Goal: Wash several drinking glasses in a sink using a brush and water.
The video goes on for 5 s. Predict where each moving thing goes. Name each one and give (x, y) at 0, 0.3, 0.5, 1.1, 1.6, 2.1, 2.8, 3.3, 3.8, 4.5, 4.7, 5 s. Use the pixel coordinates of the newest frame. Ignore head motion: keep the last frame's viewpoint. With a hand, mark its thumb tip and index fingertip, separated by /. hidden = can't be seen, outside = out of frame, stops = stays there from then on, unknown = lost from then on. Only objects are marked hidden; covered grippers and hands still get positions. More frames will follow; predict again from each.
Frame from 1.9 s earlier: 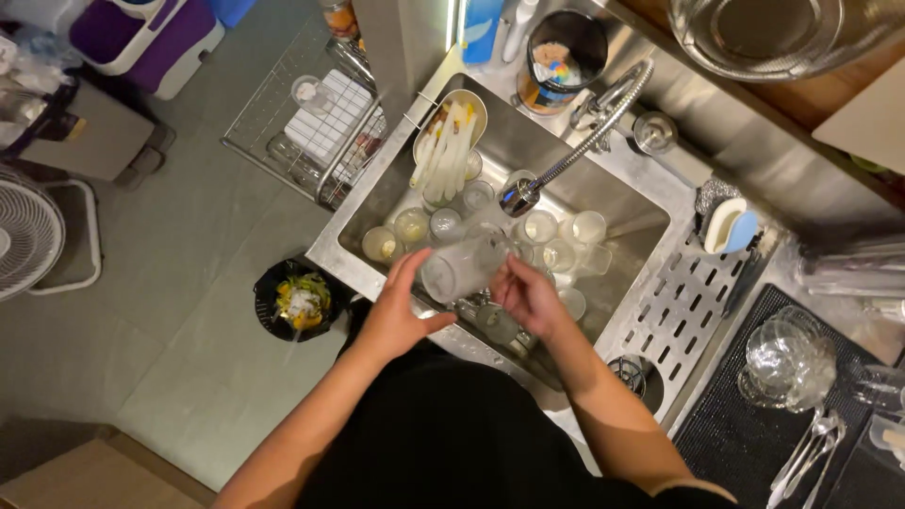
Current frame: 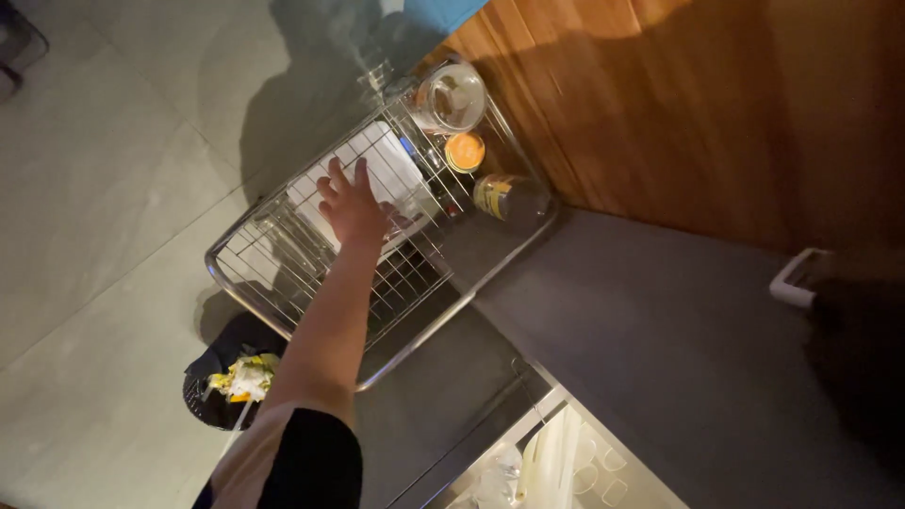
small clear glass: hidden (422, 204) (444, 198) (488, 167) hidden hidden hidden hidden hidden hidden hidden hidden
clear drinking glass: hidden hidden hidden hidden (458, 442) (458, 442) (461, 416) (500, 460) (515, 497) outside (542, 502) outside
white-handled rainbow sponge brush: (683, 359) (683, 359) (683, 359) (683, 359) (683, 359) (683, 359) (683, 359) (683, 359) (683, 359) (792, 401) outside outside
left hand: (388, 207)/(357, 161) (415, 216)/(413, 174) (438, 211)/(438, 173) (439, 188)/(423, 167) (411, 491)/(416, 473) outside (459, 413)/(465, 410) (485, 482)/(518, 443) outside/(532, 456) (533, 502)/(532, 481) outside/(551, 481) outside

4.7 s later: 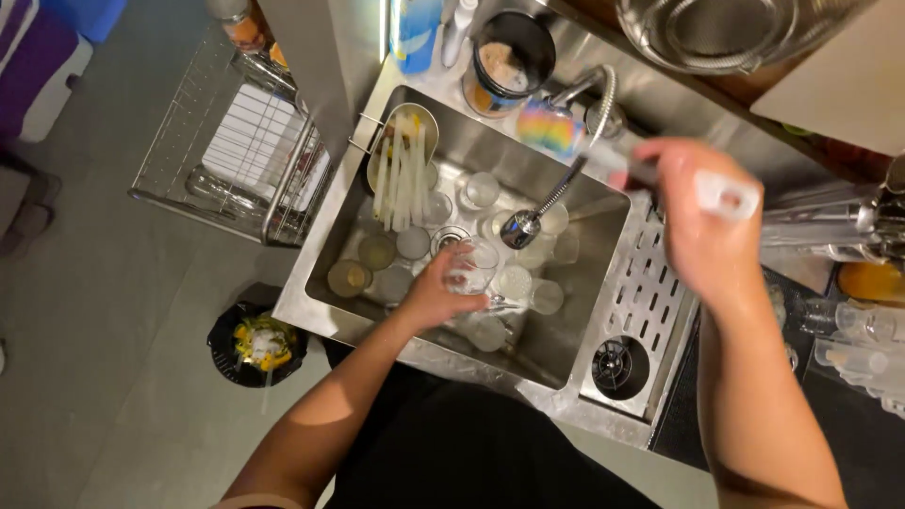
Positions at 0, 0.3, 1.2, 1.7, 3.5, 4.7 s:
clear drinking glass: (470, 269) (481, 284) (480, 281) (468, 267) (491, 279) (495, 303)
white-handled rainbow sponge brush: (622, 161) (527, 306) (537, 253) (525, 262) (516, 110) (516, 110)
left hand: (484, 302)/(472, 252) (478, 310)/(494, 262) (490, 310)/(491, 257) (478, 284)/(477, 250) (479, 272)/(485, 257) (485, 335)/(497, 293)
right hand: (668, 155)/(640, 158) (559, 297)/(541, 304) (553, 250)/(535, 254) (563, 245)/(548, 256) (523, 270)/(516, 253) (506, 302)/(516, 306)

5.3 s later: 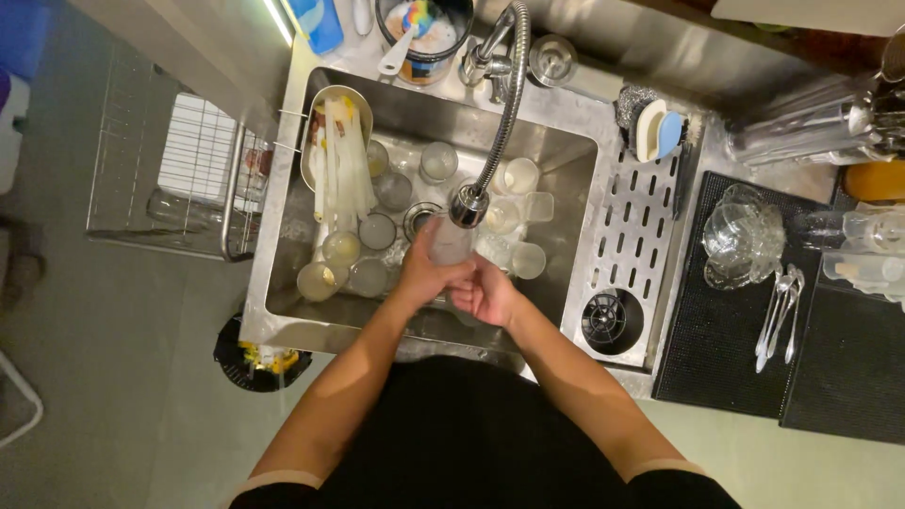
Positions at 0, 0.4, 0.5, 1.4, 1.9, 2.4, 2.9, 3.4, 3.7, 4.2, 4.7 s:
clear drinking glass: (452, 246) (454, 252) (453, 258) (466, 256) (482, 256) (660, 315) (639, 321) (779, 335) (798, 330) stops
tall ribbed drinking glass: (376, 232) (376, 232) (376, 232) (376, 232) (376, 232) (376, 232) (403, 227) (426, 241) (449, 240) (431, 242) (409, 259)
white-handled rainbow sponge brush: (403, 42) (403, 42) (403, 42) (403, 42) (403, 42) (403, 42) (403, 42) (403, 42) (403, 42) (403, 42) outside
left hand: (471, 268)/(441, 220) (462, 278)/(445, 229) (458, 272)/(445, 228) (481, 280)/(461, 231) (466, 290)/(459, 242) (397, 245)/(369, 207) (390, 240)/(361, 219) (408, 249)/(378, 212) (429, 254)/(409, 210) (446, 262)/(432, 216) (406, 221)/(444, 224)
right hand: (472, 258)/(449, 272) (459, 262)/(466, 259) (459, 259)/(463, 266) (492, 255)/(470, 273) (514, 244)/(503, 253) (636, 323)/(690, 305) (618, 333)/(663, 313) (758, 336)/(828, 331) (764, 318)/(873, 318) (512, 250)/(521, 194) outside

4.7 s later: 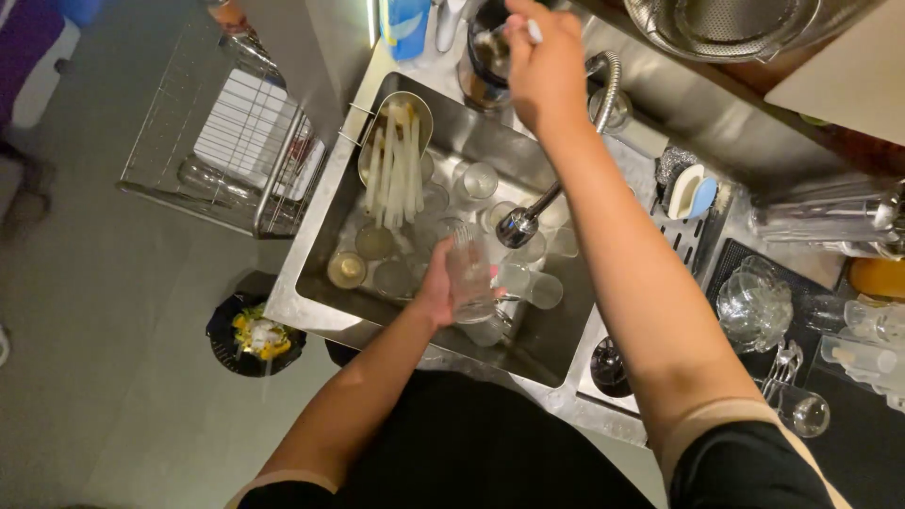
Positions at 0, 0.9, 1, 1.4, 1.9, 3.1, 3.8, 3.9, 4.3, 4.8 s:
tall ribbed drinking glass: (470, 276) (495, 270) (490, 267) (491, 276) (491, 276) (489, 266) (472, 281) (479, 280) (476, 283) (475, 260)
white-handled rainbow sponge brush: (526, 31) (531, 297) (558, 262) (514, 282) (542, 270) (484, 61) stops
left hand: (451, 238)/(484, 248) (482, 289)/(496, 243) (481, 289)/(493, 242) (486, 302)/(497, 246) (483, 301)/(497, 249) (503, 284)/(489, 225) (492, 303)/(494, 290) (489, 303)/(480, 266) (461, 308)/(470, 268) (486, 289)/(467, 237)
right hand: (519, 25)/(518, 10) (563, 284)/(544, 288) (587, 268)/(559, 275) (533, 269)/(521, 275) (571, 269)/(550, 274) (596, 319)/(582, 309) (470, 273)/(469, 274) (472, 259)/(469, 265) (493, 280)/(498, 277) (510, 273)/(497, 284)

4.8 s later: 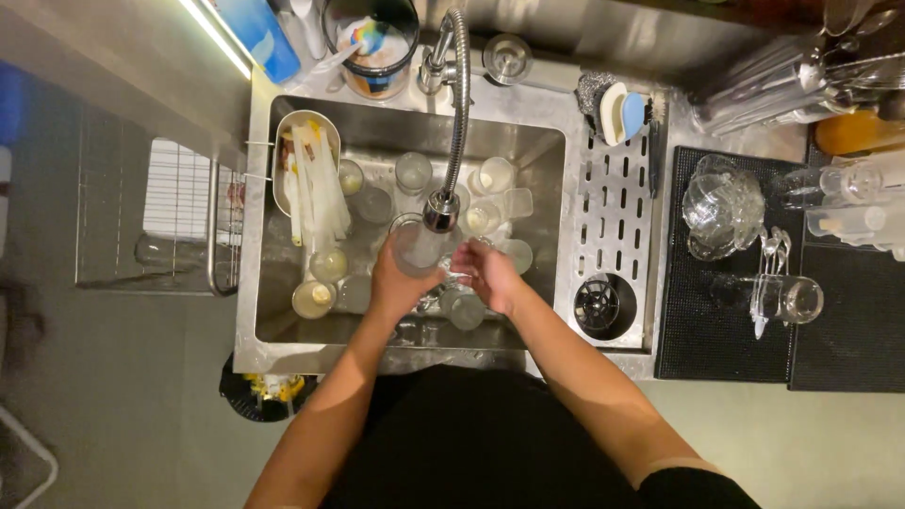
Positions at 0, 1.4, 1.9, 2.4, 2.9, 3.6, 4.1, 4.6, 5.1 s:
tall ribbed drinking glass: (419, 247) (643, 296) (633, 304) (745, 280) (728, 287) stops
tall clear drinking glass: (355, 293) hidden (366, 278) (389, 249) (409, 244) (409, 268) (393, 249) (431, 251) (426, 257)
white-handled rainbow sponge brush: (344, 54) (344, 54) (344, 54) (344, 54) (344, 54) (327, 7) outside (477, 257) (495, 233)
left hand: (438, 272)/(402, 228) (374, 292)/(382, 285) (374, 293)/(376, 282) (402, 277)/(398, 249) (419, 267)/(413, 220) (367, 234)/(411, 233) (420, 270)/(386, 220) (435, 267)/(423, 223) (426, 272)/(416, 228)
right hand: (464, 245)/(455, 260) (636, 301)/(670, 285) (618, 311)/(652, 297) (725, 274)/(771, 261) (746, 274)/(823, 256) (301, 52)/outside outside (479, 243)/(465, 256) (507, 228)/(492, 238)

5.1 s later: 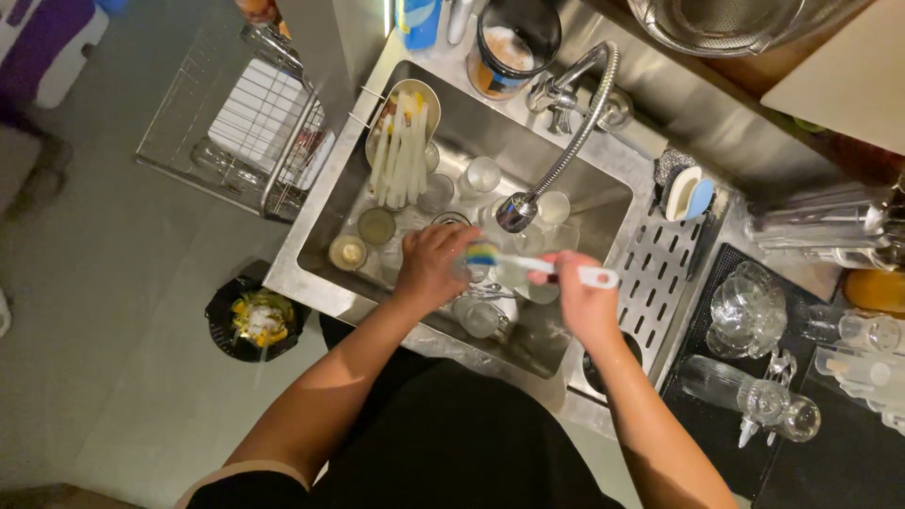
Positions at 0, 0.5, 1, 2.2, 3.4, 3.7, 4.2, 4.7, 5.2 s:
tall clear drinking glass: (474, 262) (463, 254) (467, 252) (495, 243) (449, 309) (481, 274) (482, 265) (487, 266) (492, 275)
white-handled rainbow sponge brush: (534, 266) (504, 238) (497, 259) (562, 91) (496, 68) stops
left hand: (466, 276)/(477, 231) (465, 294)/(481, 231) (465, 295)/(480, 232) (489, 273)/(491, 217) (477, 287)/(487, 289) (465, 287)/(474, 239) (476, 290)/(485, 235) (511, 298)/(494, 243) (473, 243)/(477, 241)
right hand: (560, 262)/(540, 267) (508, 230)/(499, 247) (494, 250)/(484, 262) (569, 104)/(574, 89) (464, 266)/(469, 276) (491, 255)/(483, 258) (491, 274)/(498, 296) (502, 291)/(485, 296) (521, 277)/(516, 282)

